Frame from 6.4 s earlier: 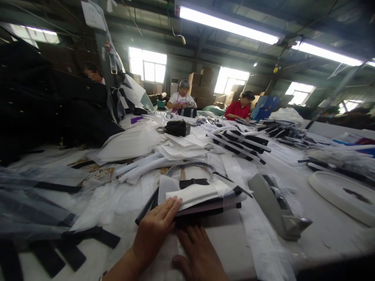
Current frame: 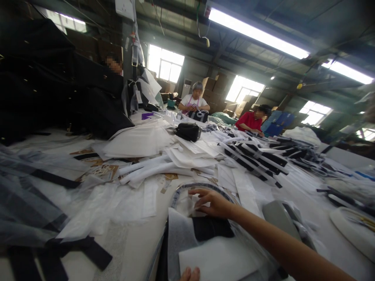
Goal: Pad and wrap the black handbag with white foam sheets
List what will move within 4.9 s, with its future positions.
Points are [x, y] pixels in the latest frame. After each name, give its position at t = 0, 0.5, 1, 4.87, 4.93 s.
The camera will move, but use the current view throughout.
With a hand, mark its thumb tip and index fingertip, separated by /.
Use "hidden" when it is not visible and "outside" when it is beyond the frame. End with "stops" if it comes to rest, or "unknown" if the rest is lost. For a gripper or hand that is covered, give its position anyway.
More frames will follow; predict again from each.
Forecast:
translucent white foam strip: [186, 203] [188, 192] [195, 262] [193, 277] [193, 278]
right hand: [198, 208]/[194, 209] [192, 181]/[192, 186] [208, 280]/outside outside outside

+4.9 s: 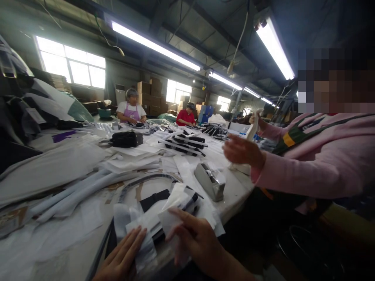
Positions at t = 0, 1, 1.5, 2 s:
translucent white foam strip: [141, 237] hidden hidden [138, 224]
right hand: [176, 227]/[170, 211] [191, 175]/[188, 166] [192, 181]/[190, 172] [164, 236]/[153, 214]

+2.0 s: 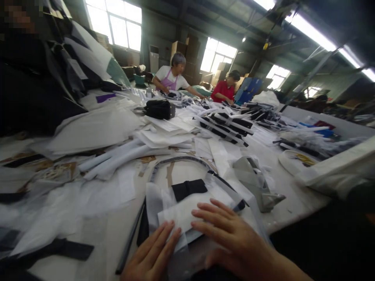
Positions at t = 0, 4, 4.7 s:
black handbag padded with white foam: [192, 217] [196, 192] [192, 175]
translucent white foam strip: [171, 219] [228, 254] [190, 258]
left hand: [161, 252]/[177, 234] [164, 211]/[175, 186] [168, 189]/[171, 165]
right hand: [207, 261]/[194, 225] outside/[213, 263] [167, 239]/[170, 205]

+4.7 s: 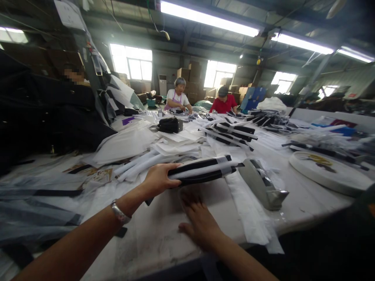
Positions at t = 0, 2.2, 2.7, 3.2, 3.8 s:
black handbag padded with white foam: [198, 171] hidden hidden [196, 193] [195, 197]
translucent white foam strip: [202, 242] [174, 173] [168, 160] [175, 192] [182, 208]
right hand: [182, 226]/[183, 200] [181, 169]/[174, 171] [161, 150]/[164, 156] [178, 216]/[170, 214] [199, 260]/[193, 243]

